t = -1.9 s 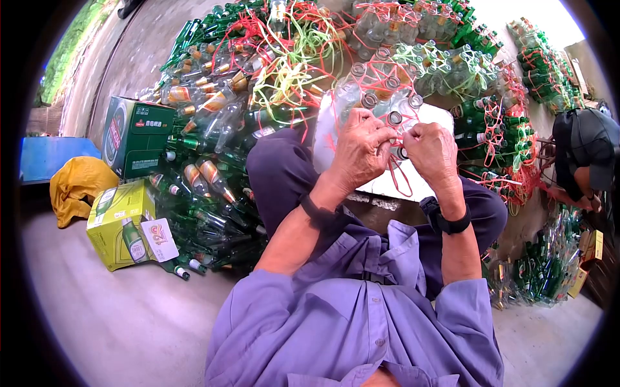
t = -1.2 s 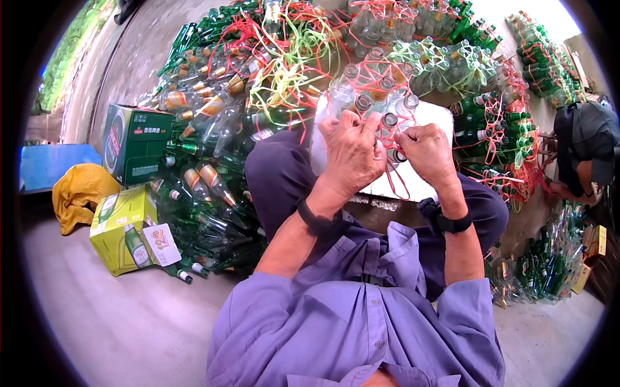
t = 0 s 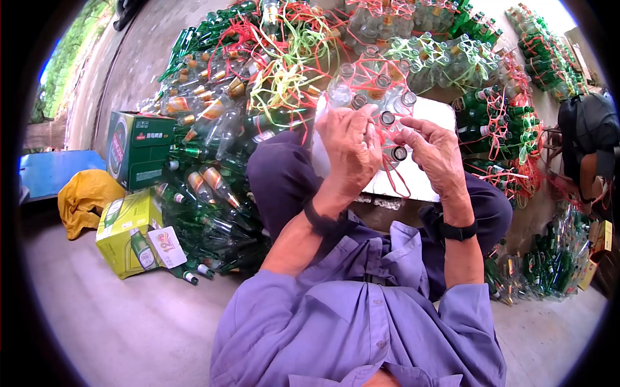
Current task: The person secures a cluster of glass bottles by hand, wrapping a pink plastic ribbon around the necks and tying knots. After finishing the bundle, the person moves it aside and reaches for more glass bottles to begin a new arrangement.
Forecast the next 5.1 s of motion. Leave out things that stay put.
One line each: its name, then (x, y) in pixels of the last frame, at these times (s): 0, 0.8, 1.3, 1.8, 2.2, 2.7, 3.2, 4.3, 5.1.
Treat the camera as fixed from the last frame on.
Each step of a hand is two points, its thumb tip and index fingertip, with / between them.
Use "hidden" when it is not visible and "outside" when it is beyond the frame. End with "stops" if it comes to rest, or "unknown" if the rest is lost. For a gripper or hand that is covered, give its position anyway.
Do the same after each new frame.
pink plastic ribbon: (387, 140) (368, 127) (368, 126) (380, 101) stops
bundle of clear glass bottles: (372, 104) (375, 113) (378, 114) (396, 113) (398, 112) (405, 116) (401, 104) (409, 113) (399, 119)
left hand: (368, 127)/(375, 104) (286, 90)/(285, 84) (271, 77)/(250, 61) (412, 120)/(400, 95) (410, 122)/(410, 98) (411, 127)/(414, 98) (420, 129)/(418, 98) (407, 128)/(415, 99) (407, 126)/(417, 99)
right hand: (403, 129)/(400, 125) (404, 142)/(404, 130) (417, 152)/(417, 137) (420, 164)/(426, 149) (418, 160)/(435, 135) (405, 135)/(424, 109) (403, 125)/(424, 103) (416, 126)/(425, 116) (396, 133)/(415, 120)

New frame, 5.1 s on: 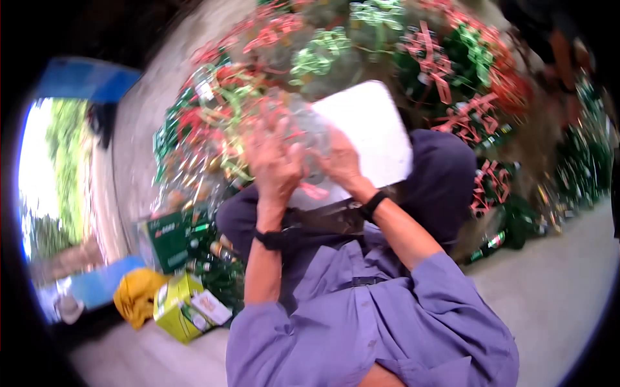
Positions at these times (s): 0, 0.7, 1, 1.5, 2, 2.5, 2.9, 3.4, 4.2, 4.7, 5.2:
bundle of clear glass bottles: (291, 140) (262, 152) (285, 142) (288, 149) (291, 144) (274, 152) (275, 146) (286, 141) (283, 138) stops
left hand: (293, 144)/(285, 119) (290, 147)/(270, 127) (229, 207)/(214, 187) (295, 258)/(296, 260) (324, 271)/(326, 271) (253, 238)/(256, 234) (197, 218)/(198, 210) (286, 175)/(272, 148) (283, 167)/(266, 147) (283, 174)/(265, 152) (264, 171)/(244, 154)
right hand: (307, 148)/(325, 124) (325, 148)/(324, 132) (328, 152)/(324, 136) (335, 149)/(333, 122) (340, 147)/(337, 126) (323, 153)/(324, 129) (337, 181)/(335, 155) (381, 197)/(385, 172) (345, 193)/(348, 168) (343, 212)/(342, 188) (351, 206)/(349, 183)

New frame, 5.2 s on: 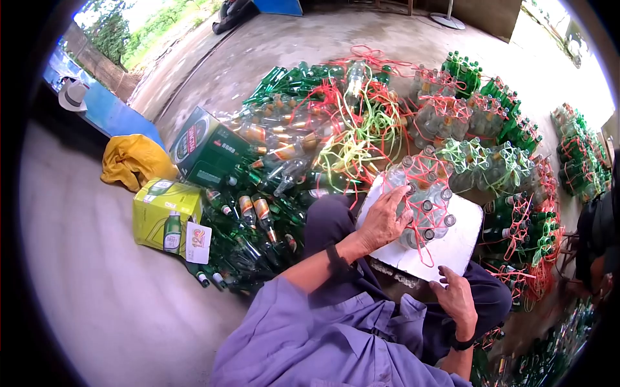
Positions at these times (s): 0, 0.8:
right hand: (433, 284)/(441, 267) (428, 297)/(436, 289)

